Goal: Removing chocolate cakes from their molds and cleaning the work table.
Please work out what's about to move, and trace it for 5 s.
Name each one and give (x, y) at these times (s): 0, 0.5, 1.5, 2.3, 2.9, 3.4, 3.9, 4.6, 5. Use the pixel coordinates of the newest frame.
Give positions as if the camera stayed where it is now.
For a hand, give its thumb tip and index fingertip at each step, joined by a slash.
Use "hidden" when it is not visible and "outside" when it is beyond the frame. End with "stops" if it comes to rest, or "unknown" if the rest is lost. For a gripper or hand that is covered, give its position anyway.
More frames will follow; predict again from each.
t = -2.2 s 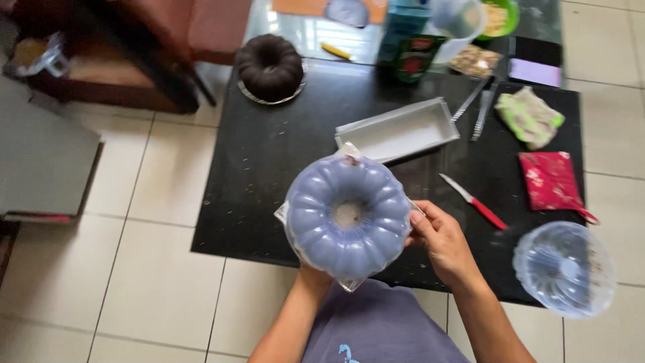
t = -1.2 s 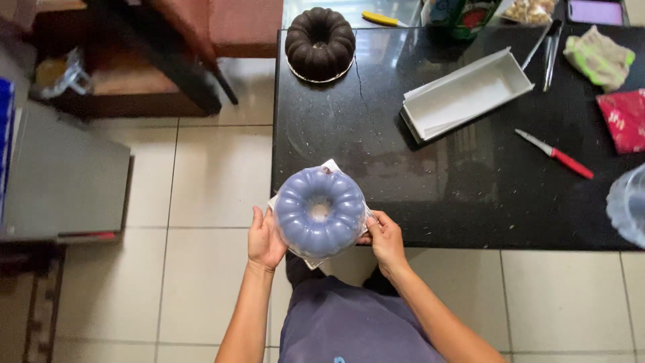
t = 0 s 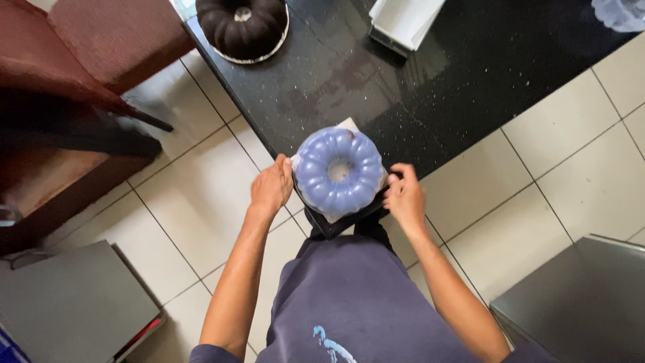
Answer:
translucent plastic bundt mold: (339, 170) (338, 172) (443, 181) (614, 215) outside outside outside (535, 99) (493, 118)
translucent plastic bundt mold: (620, 12) (620, 12) (620, 12) (620, 12) (620, 12) (620, 12) outside (510, 112) (473, 128)
left hand: (287, 159)/(286, 168) (297, 185)/(291, 173) (377, 230)/(343, 177) (560, 199)/(555, 167) outside/(631, 44) outside outside (580, 120)/(529, 123) (535, 137)/(491, 139)
right hand: (392, 176)/(392, 170) (382, 176)/(384, 165) (491, 211)/(491, 189) (642, 256)/outside outside outside outside outside outside

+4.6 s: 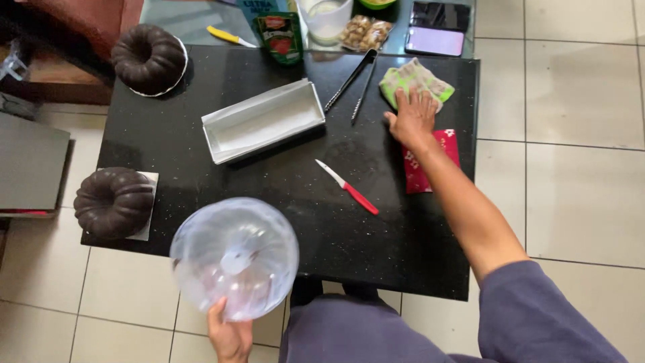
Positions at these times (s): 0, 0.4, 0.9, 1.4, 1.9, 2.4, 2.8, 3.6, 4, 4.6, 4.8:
translucent plastic bundt mold: (235, 259) (209, 249) (203, 268) (181, 261) (174, 269) (108, 332) (97, 306) hidden hidden (151, 269) (132, 294)
translucent plastic bundt mold: (237, 257) (212, 247) (206, 267) (184, 261) (179, 268) (119, 328) (107, 304) hidden hidden (154, 269) (137, 293)
red-handled knife: (347, 187) (354, 178) (361, 100) stops
green and beige cloth: (416, 85) (416, 85) (416, 85) (376, 160) (359, 152) (266, 189) (234, 230) (442, 222) (426, 182) (353, 165) (305, 171)
red floral pot holder: (433, 162) (433, 162) (433, 162) (433, 162) (433, 162) (433, 162) (433, 162) (433, 162) (438, 122) (448, 90) (448, 90)
left hand: (224, 300)/(217, 273) (200, 285)/(198, 263) (193, 305)/(192, 280) (177, 293)/(175, 268) (159, 305)/(168, 278) outside/(104, 340) (64, 349)/(90, 311) unknown
right hand: (385, 120)/(394, 89) (362, 190)/(368, 185) (396, 102)/(409, 79) (373, 181)/(381, 163) (332, 160)/(335, 138) (237, 207)/(234, 185) (212, 248)/(207, 224) (418, 211)/(448, 202) (406, 170)/(422, 151) (326, 166)/(341, 143) (277, 174)/(287, 152)

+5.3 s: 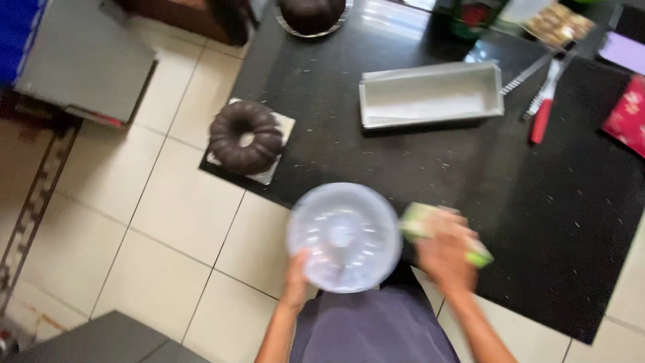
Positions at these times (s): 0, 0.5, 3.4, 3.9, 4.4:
translucent plastic bundt mold: (344, 237) (413, 220) (321, 186) (359, 224) (396, 260)
translucent plastic bundt mold: (344, 237) (413, 220) (321, 186) (359, 224) (396, 260)
green and beige cloth: (445, 234) (555, 218) (548, 199) (555, 108) (555, 108)
black and metal tongs: (534, 77) (534, 77) (533, 191) (592, 77) outside
left hand: (303, 253)/(312, 246) (362, 221)/(364, 205) (287, 194)/(296, 177) unknown
right hand: (424, 242)/(437, 216) (542, 200)/(573, 198) (523, 208)/(543, 203) (584, 102)/(594, 107) (633, 152)/outside

